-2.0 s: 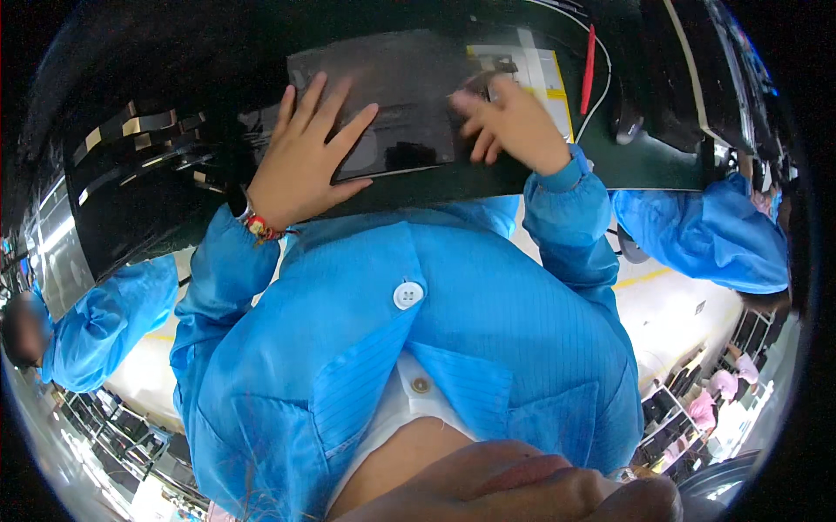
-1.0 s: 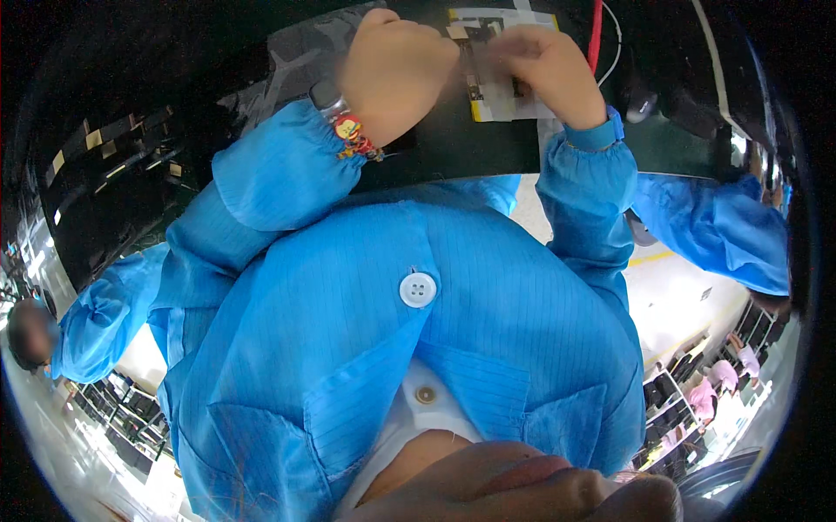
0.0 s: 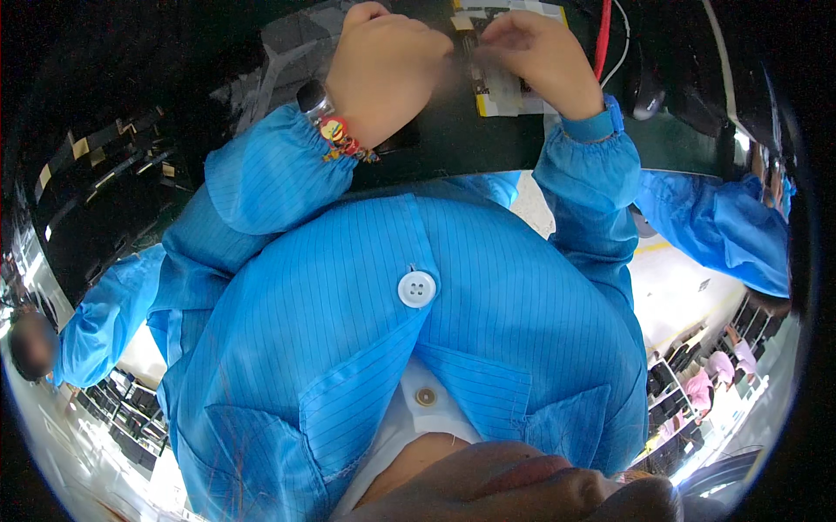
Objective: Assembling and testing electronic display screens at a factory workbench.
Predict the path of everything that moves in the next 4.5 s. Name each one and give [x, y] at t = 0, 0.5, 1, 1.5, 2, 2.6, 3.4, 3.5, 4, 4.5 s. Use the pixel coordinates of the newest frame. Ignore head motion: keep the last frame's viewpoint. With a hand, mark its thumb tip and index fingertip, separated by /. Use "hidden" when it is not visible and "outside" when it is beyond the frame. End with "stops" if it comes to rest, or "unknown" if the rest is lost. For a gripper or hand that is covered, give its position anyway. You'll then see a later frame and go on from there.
left hand: [448, 59]/[444, 50] [447, 64]/[440, 55] [479, 32]/[477, 12] [447, 41]/[438, 41] [445, 44]/[441, 44] [441, 40]/[439, 41] [448, 47]/[436, 44] [449, 48]/[437, 44] [471, 37]/[459, 27] [464, 46]/[444, 42]
right hand: [484, 53]/[485, 39] [478, 37]/[485, 20] [483, 24]/[481, 22] [485, 10]/[483, 8] [486, 12]/[483, 11] [485, 12]/[485, 13] [484, 19]/[482, 16] [481, 27]/[478, 19] [484, 29]/[481, 9] [483, 21]/[477, 10]

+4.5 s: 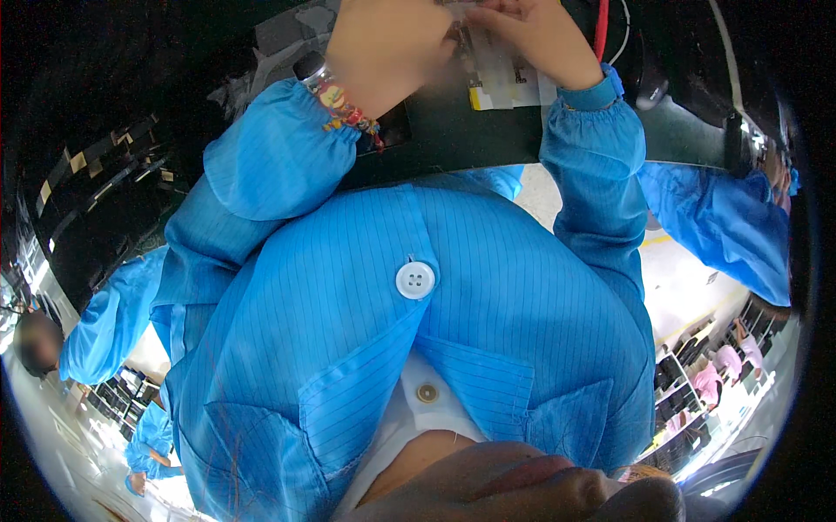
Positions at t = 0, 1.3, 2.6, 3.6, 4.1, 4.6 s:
black display panel with flex cables: [313, 47] [313, 47] [313, 47] [266, 76] [292, 78] [295, 69]
left hand: [453, 39]/[433, 36] [450, 42]/[435, 37] [206, 168]/[182, 142] [189, 179]/[166, 130] [146, 154]/[161, 113] [141, 109]/[161, 71]
right hand: [473, 13]/[468, 2] [479, 53]/[477, 35] [526, 22]/outside [526, 25]/outside [518, 18]/outside [518, 18]/outside

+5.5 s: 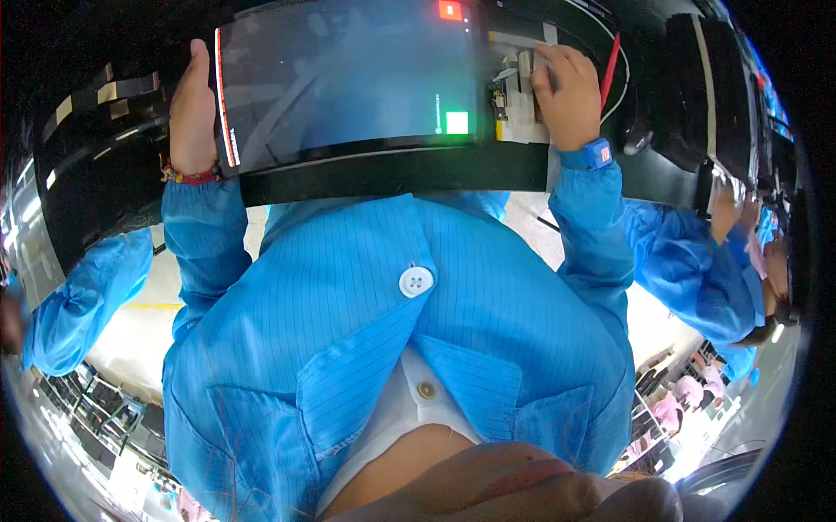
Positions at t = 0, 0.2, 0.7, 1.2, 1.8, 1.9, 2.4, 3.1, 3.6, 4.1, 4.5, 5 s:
black display panel with flex cables: [342, 74] [351, 75] [344, 69] [337, 121] [351, 80] [356, 76] [355, 59] [371, 36] [383, 12] outside hidden hidden
red pen: [610, 72] [610, 72] [610, 72] [610, 72] [610, 72] [610, 72] [647, 88] [549, 26] [605, 40] [610, 66] stops
left hand: [197, 41]/[229, 44] [205, 42]/[211, 47] [208, 53]/[196, 35] [198, 139]/[182, 104] [239, 130]/[261, 112] [233, 130]/[258, 110] [361, 131]/[380, 86] [370, 69]/[388, 30] [373, 43]/[391, 6] outside outside [24, 303]/[11, 302]
right hand: [541, 71]/[539, 49] [501, 97]/[515, 52] [503, 78]/[521, 33] [513, 100]/[508, 50] [492, 82]/[521, 27] [554, 66]/[573, 30] [678, 123]/[633, 72] [467, 21]/[490, 34] [524, 8]/[539, 18] outside outside [62, 252]/[115, 212]

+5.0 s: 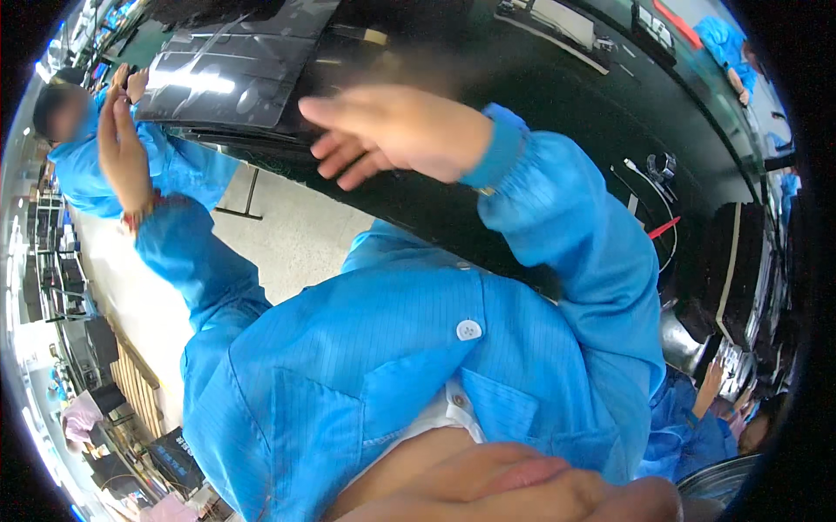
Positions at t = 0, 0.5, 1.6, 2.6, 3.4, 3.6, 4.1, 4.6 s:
black display panel with flex cables: [232, 72] [242, 66] [520, 187] [515, 176] stops
left hand: [120, 112]/[116, 94] [138, 110]/[131, 86] [481, 212]/[497, 197] [578, 233]/[575, 224] [571, 231]/[568, 224] stops
right hand: [302, 106]/[316, 134] [302, 125]/[316, 136] [595, 236]/[607, 230] [590, 233]/[589, 220] [587, 231]/[591, 225] stops

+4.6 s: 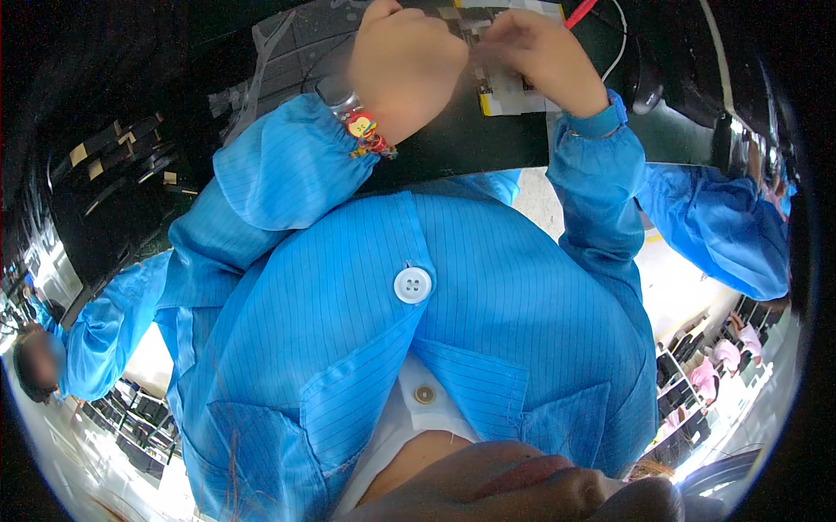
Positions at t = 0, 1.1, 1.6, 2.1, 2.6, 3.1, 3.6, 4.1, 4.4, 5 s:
black display panel with flex cables: [320, 65] [320, 65] [320, 65] [320, 65] [320, 65] [320, 65] [348, 81] [322, 48] stops
left hand: [455, 65]/[446, 61] [459, 64]/[449, 60] [462, 64]/[451, 58] [457, 63]/[446, 61] [450, 65]/[444, 56] [489, 54]/[464, 37] [386, 14]/outside [481, 40]/[462, 30] [453, 49]/[433, 44] [457, 49]/[443, 43]
right hand: [488, 52]/[486, 43] [484, 59]/[497, 48] [494, 50]/[505, 48] [489, 51]/[503, 48] [478, 57]/[491, 45] [491, 51]/[502, 40] [484, 21]/[489, 9] [490, 23]/[489, 24] [500, 14]/[497, 18] [498, 16]/[495, 21]

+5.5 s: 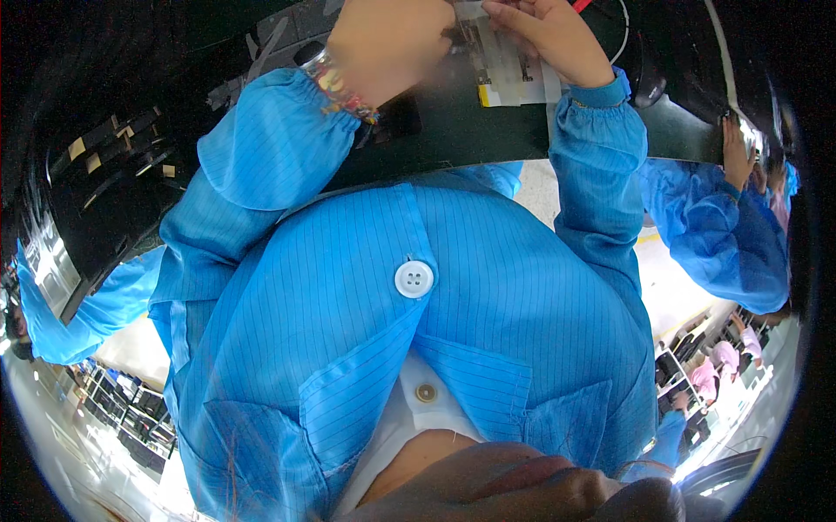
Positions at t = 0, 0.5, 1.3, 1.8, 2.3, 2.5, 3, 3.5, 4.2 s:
black display panel with flex cables: [311, 39] [311, 39] [311, 39] [311, 39] [311, 39] [311, 39] [291, 80] [308, 76] [299, 93]
left hand: [449, 40]/[441, 35] [453, 38]/[444, 30] [438, 26]/outside [216, 145]/[188, 124] [208, 151]/[188, 125] [185, 166]/[166, 138] [154, 68]/[196, 32] [168, 88]/[180, 72] [157, 120]/[164, 99]
right hand: [489, 6]/[487, 12] [486, 9]/[485, 11] [479, 33]/[492, 27] [526, 7]/outside [529, 7]/outside [532, 14]/outside [436, 62]/[463, 26] [535, 1]/outside [525, 2]/outside

